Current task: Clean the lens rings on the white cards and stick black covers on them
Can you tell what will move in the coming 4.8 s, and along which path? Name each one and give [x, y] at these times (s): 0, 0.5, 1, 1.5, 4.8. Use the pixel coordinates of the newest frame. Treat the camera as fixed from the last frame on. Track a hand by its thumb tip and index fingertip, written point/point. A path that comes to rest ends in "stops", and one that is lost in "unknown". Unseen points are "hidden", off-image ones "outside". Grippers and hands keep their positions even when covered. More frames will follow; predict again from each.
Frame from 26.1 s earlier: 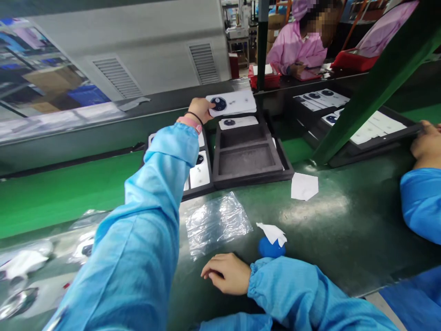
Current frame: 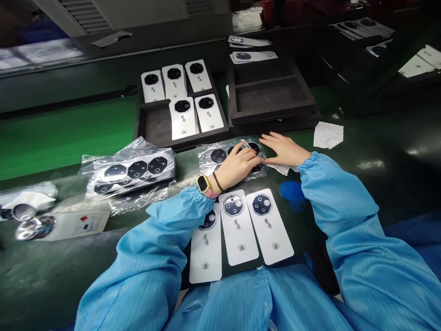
left hand: [255, 161]/[260, 163] [241, 161]/[244, 167] [236, 167]/[238, 169] [234, 165]/[237, 169] unknown
right hand: [260, 162]/[254, 140] [262, 165]/[255, 142] [273, 162]/[269, 157] [267, 170]/[258, 144] [285, 172]/[280, 173]

